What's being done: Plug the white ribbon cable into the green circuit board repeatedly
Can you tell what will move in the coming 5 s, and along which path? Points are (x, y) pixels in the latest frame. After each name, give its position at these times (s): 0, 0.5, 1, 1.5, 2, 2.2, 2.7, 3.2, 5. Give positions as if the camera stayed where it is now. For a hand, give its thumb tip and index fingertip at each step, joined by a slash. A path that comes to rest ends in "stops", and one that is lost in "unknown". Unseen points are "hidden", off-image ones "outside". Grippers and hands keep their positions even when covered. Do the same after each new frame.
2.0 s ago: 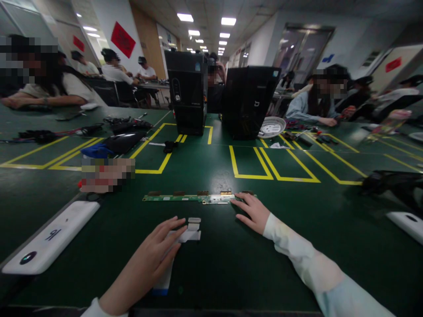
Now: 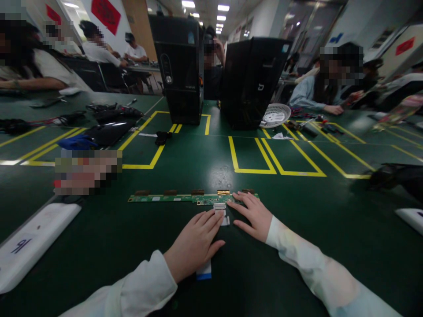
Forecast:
white ribbon cable: (207, 233) (207, 233) (207, 232) (206, 231) (205, 231) (205, 232) (203, 233) (203, 233) (336, 236)
long green circuit board: (194, 198) (195, 199) (195, 199) (194, 199) (194, 202) (196, 202) (196, 204) (195, 204) (378, 242)
left hand: (225, 242)/(226, 217) (225, 242)/(227, 217) (225, 240)/(226, 216) (225, 236)/(226, 215) (223, 229)/(228, 214) (219, 227)/(228, 212) (161, 250)/(168, 229) (149, 236)/(152, 218) (149, 236)/(151, 217)
right hand: (235, 221)/(228, 203) (235, 221)/(228, 203) (235, 221)/(228, 203) (235, 222)/(228, 204) (235, 222)/(228, 203) (234, 220)/(227, 203) (234, 219)/(227, 202) (224, 229)/(214, 213) (368, 265)/(348, 245)

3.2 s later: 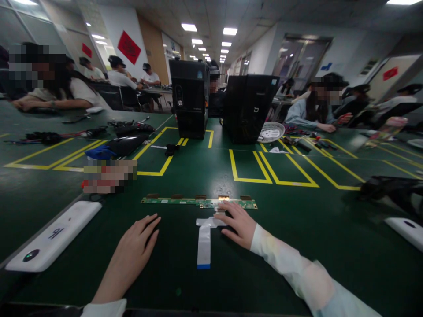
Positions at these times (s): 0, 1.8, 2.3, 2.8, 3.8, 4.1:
white ribbon cable: (205, 233) (331, 243) (331, 224) (331, 209) (233, 208) (190, 232)
long green circuit board: (200, 202) (338, 227) (344, 215) (347, 206) stops
right hand: (224, 231)/(216, 216) (362, 272)/(343, 253) unknown

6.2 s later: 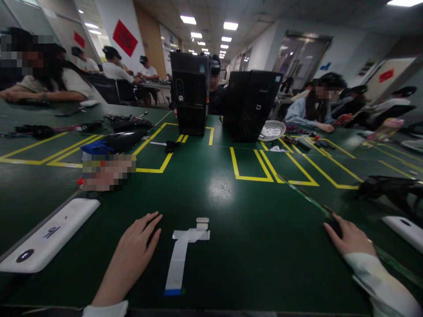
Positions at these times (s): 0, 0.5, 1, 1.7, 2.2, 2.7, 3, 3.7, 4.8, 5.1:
white ribbon cable: (180, 248) (180, 248) (180, 248) (180, 248) (180, 248) (186, 246) (202, 240) (212, 235) stops
long green circuit board: (330, 214) (283, 211) (222, 201) (207, 201) (209, 201) (206, 200) (206, 200) (203, 198) stops
left hand: (160, 232)/(160, 215) (161, 231)/(161, 215) (160, 231)/(161, 215) (160, 231)/(161, 216) (172, 237)/(178, 220) (203, 243)/(216, 228) (220, 241)/(226, 224) (227, 238)/(229, 220) (227, 236)/(228, 218) (227, 236)/(227, 217)
right hand: (326, 222)/(333, 217) (290, 231)/(286, 213) (225, 219)/(226, 202) (234, 215)/(226, 202) (238, 219)/(232, 205) (241, 218)/(234, 205) (238, 222)/(231, 206) stops

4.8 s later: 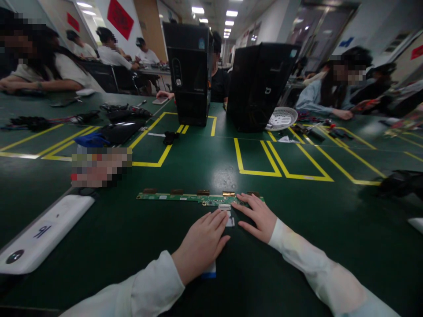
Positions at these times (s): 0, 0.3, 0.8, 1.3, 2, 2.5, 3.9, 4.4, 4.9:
white ribbon cable: (211, 234) (211, 235) (210, 234) (210, 233) (208, 235) (208, 234) (338, 248) hidden hidden
long green circuit board: (201, 198) (200, 199) (199, 201) (199, 205) (199, 210) (193, 213) (344, 224) hidden hidden
left hand: (229, 237)/(230, 217) (229, 236)/(229, 216) (230, 235)/(230, 216) (229, 232)/(231, 216) (183, 243)/(189, 225) (171, 241)/(177, 224) (174, 237)/(178, 218) stops
right hand: (239, 222)/(232, 204) (240, 222)/(232, 205) (240, 223)/(232, 205) (240, 223)/(232, 205) (239, 220)/(232, 204) (236, 225)/(226, 208) (373, 277)/(361, 251) unknown

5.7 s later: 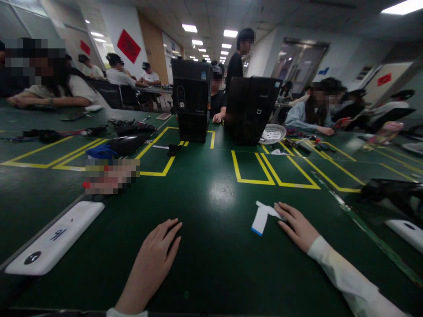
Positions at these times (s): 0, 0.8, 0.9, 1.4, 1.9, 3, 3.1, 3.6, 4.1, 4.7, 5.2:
white ribbon cable: (263, 214) (169, 252) stops
long green circuit board: (349, 210) (349, 210) (349, 210) (349, 210) (345, 206) (308, 216) (296, 212) (224, 199) (208, 200) stops
left hand: (177, 239)/(181, 223) (151, 229)/(153, 219) stops
right hand: (281, 222)/(274, 208) (191, 255)/(185, 228) (191, 258)/(185, 230) (222, 225)/(219, 202) (328, 202)/(339, 205) (306, 235)/(301, 219) (296, 234)/(290, 217) (227, 225)/(223, 208) (207, 228)/(205, 209) (244, 214)/(237, 202) (239, 219)/(233, 204)

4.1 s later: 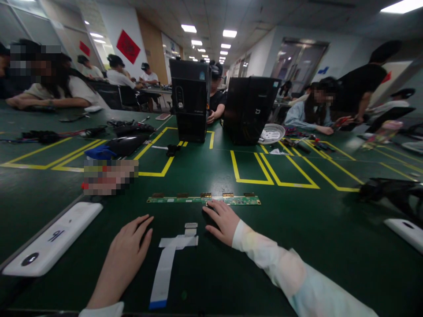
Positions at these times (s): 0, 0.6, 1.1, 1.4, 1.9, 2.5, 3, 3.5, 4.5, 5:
white ribbon cable: (168, 254) (168, 254) (168, 254) (168, 254) (168, 255) (195, 246) (212, 232) stops
left hand: (150, 231)/(150, 219) (150, 231)/(152, 218) (151, 231)/(151, 218) (150, 231)/(152, 218) (183, 247)/(194, 231) (215, 249)/(222, 228) (234, 240)/(230, 217) (234, 239)/(229, 215) (232, 236)/(230, 213) (235, 232)/(230, 213)
right hand: (206, 228)/(203, 209) (242, 214)/(235, 202) (237, 219)/(232, 204) stops

